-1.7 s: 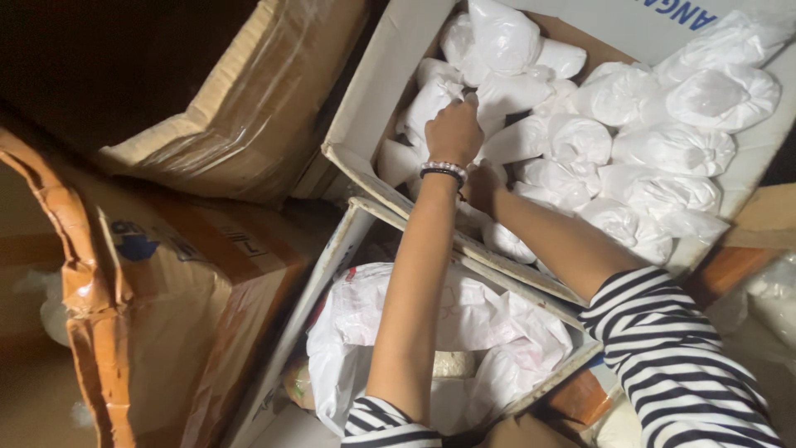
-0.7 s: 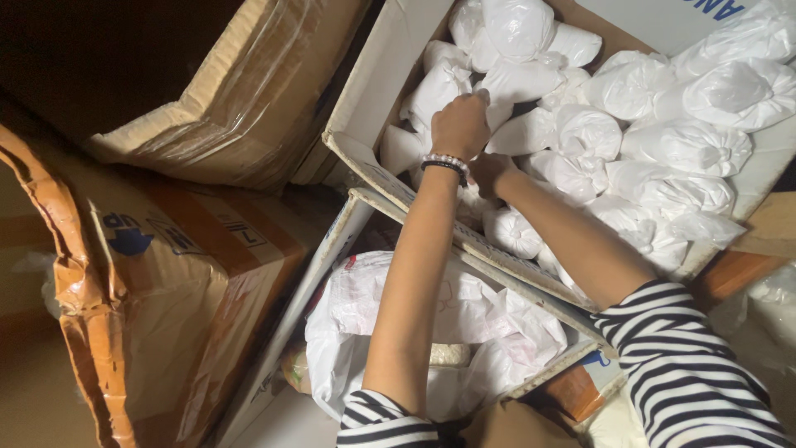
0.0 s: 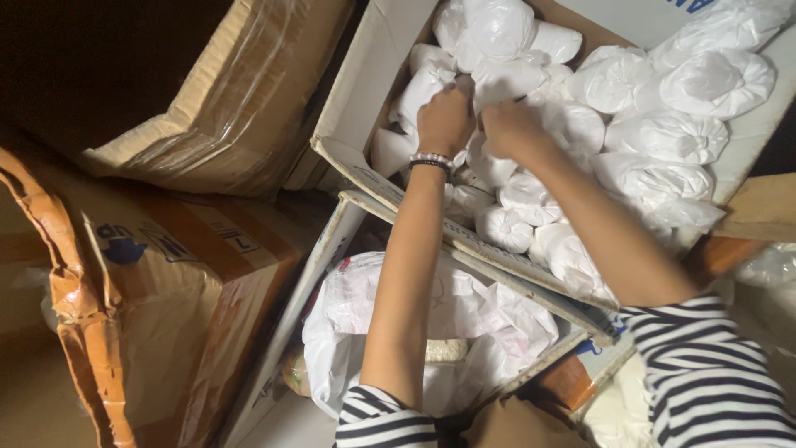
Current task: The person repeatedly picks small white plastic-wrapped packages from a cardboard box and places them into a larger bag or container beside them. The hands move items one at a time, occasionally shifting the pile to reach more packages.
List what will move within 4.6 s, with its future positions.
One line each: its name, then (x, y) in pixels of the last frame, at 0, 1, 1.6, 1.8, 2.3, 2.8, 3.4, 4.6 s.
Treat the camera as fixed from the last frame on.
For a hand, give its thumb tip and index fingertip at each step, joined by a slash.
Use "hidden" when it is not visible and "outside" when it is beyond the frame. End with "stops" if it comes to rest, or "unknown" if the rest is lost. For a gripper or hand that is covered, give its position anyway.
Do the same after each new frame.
knotted white powder bag: (535, 195) (535, 195) (535, 195) (535, 195) (535, 195) (535, 195) (535, 195) (558, 191)
round knotted white powder bag: (504, 228) (504, 228) (523, 232) (531, 231) stops
left hand: (468, 102)/(467, 89) (511, 194)/(503, 189) (439, 138)/(440, 131) (437, 136)/(440, 122) (440, 129)/(443, 108) (448, 129)/(451, 113) (450, 124)/(454, 113) (530, 202)/(539, 154)
right hand: (487, 145)/(487, 128) (521, 202)/(512, 202) (477, 226)/(494, 225) (485, 183)/(488, 195) (467, 191)/(437, 178) (446, 210)/(426, 180) (440, 170)/(445, 160) (563, 180)/(546, 163)

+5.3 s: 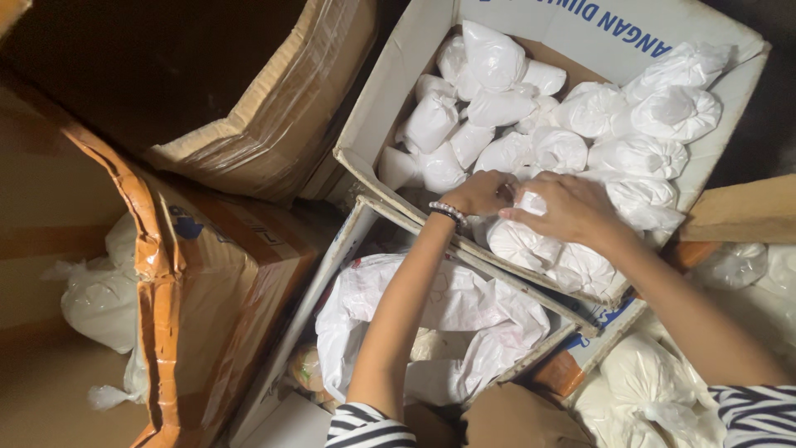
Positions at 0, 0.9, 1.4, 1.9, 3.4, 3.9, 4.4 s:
white powder bag with pointed corners: (430, 122) (430, 122) (430, 122) (430, 120) (432, 82) (452, 91) (534, 90)
left hand: (507, 201)/(515, 191) (482, 164)/(499, 155) (457, 139)/(466, 126) (390, 98)/(393, 96) (461, 91)/(393, 80) (475, 94)/(440, 88) (542, 97)/(512, 74)
right hand: (506, 219)/(522, 195) (515, 157)/(516, 174) (505, 144)/(500, 147) (415, 92)/(426, 57) (442, 96)/(433, 101) (496, 191)/(504, 153) (548, 136)/(568, 76)

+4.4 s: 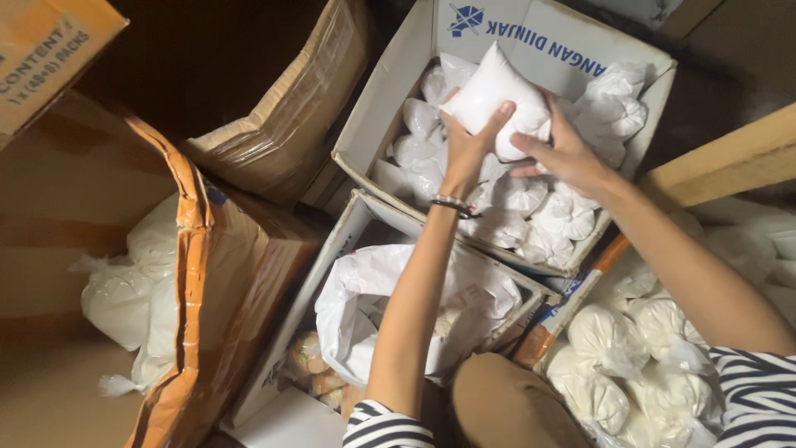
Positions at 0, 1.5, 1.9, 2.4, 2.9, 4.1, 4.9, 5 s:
white powder bag with pointed corners: (500, 102) (541, 161) (540, 166) (545, 161) stops
left hand: (509, 109)/(484, 94) (520, 169)/(508, 148) (519, 171)/(518, 157) (517, 159)/(520, 155) (466, 132)/(470, 126) (410, 157)/(398, 139) (408, 141)/(404, 127) (407, 144)/(407, 128)
right hand: (516, 142)/(532, 94) (503, 147)/(522, 151) (504, 144)/(521, 160) (506, 116)/(505, 132) (497, 95)/(494, 107) (400, 171)/(408, 154) (392, 177)/(396, 169) (391, 176)/(395, 168)

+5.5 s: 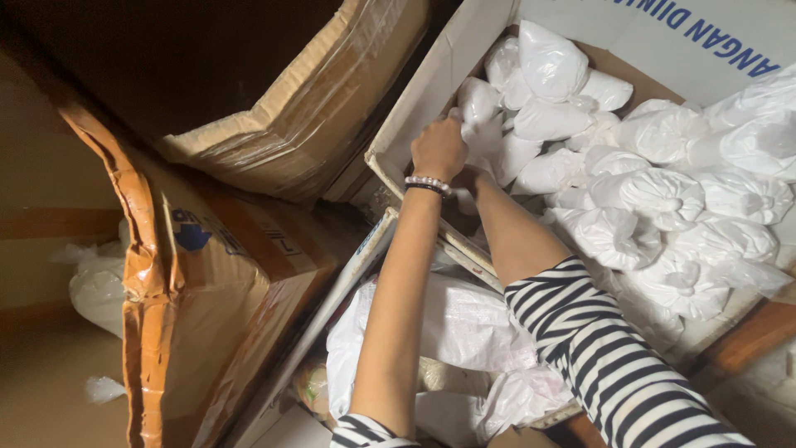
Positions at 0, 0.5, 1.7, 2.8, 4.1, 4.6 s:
smooth white powder bag: (479, 102) (479, 102) (488, 101) (545, 151) (751, 337) (753, 322)
left hand: (451, 137)/(457, 120) (453, 136)/(457, 121) (502, 125)/(456, 106) (559, 161)/(517, 131) (730, 316)/(688, 266) (701, 312)/(705, 279)
right hand: (428, 165)/(433, 158) (430, 160)/(433, 157) (538, 71)/(477, 72) (606, 111)/(542, 112) outside/(772, 312) (784, 365)/(745, 313)

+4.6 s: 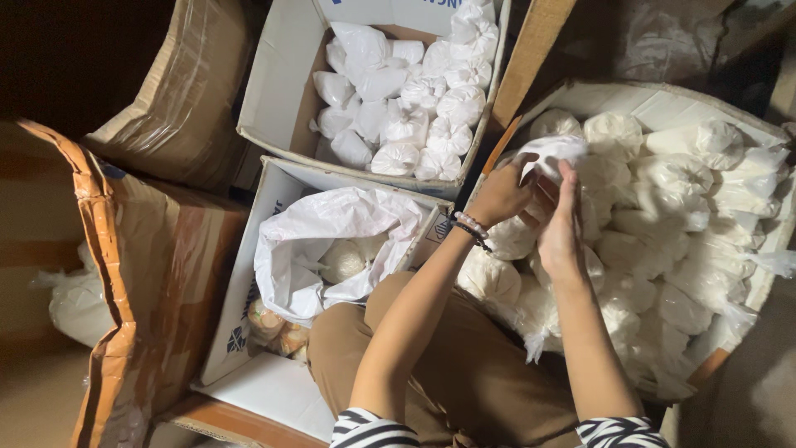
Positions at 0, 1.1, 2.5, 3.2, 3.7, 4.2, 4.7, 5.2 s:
white powder bag with pointed corners: (422, 91) (427, 107) (432, 91) (532, 134) (562, 156) (534, 158) (524, 163) (524, 163)
smooth white powder bag: (551, 159) (578, 173) stops
left hand: (536, 174)/(534, 153) (424, 144)/(396, 129) (444, 113)/(419, 90) (544, 149)/(520, 100) (558, 175)/(552, 132) (518, 159)/(528, 131) (416, 113)/(399, 88) (397, 119)/(382, 103)
right hand: (576, 178)/(559, 162) (443, 107)/(439, 92) (455, 76)/(461, 75) (553, 101)/(564, 103) (573, 139)/(579, 142) (523, 156)/(530, 158) (451, 146)/(452, 135) (417, 126)/(411, 105)

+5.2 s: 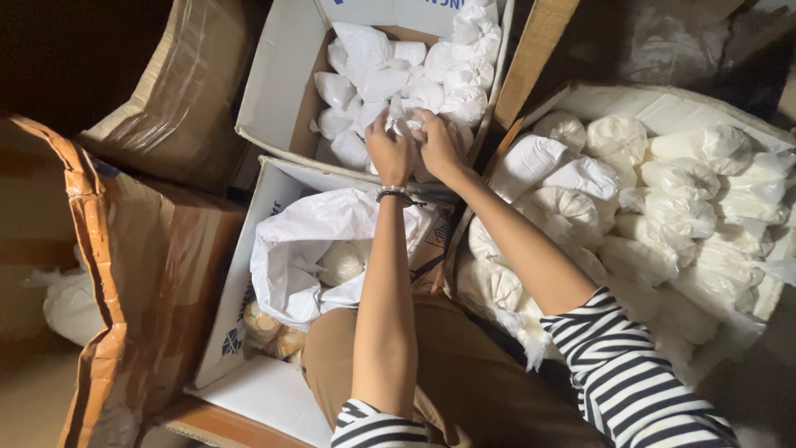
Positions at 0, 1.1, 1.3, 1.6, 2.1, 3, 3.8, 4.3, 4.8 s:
knotted white powder bag: (403, 121) (424, 121) (444, 128) (494, 140) (563, 163) (588, 168) (603, 168) stops
round knotted white powder bag: (390, 160) (390, 160) (390, 160) (390, 160) (390, 160) (390, 160) (408, 152) (404, 162) (404, 161)
left hand: (398, 120)/(384, 104) (405, 111)/(409, 100) (424, 113)/(431, 106) (475, 120)/(480, 110) (558, 139)/(556, 129) (592, 177)/(597, 158) (409, 138)/(401, 131) (392, 160)/(377, 152) (395, 157)/(381, 150)
right hand: (418, 127)/(413, 107) (436, 121)/(435, 125) (450, 127)/(451, 128) (495, 141)/(493, 141) (578, 166)/(563, 155) (554, 199)/(582, 178) (414, 164)/(412, 144) stops

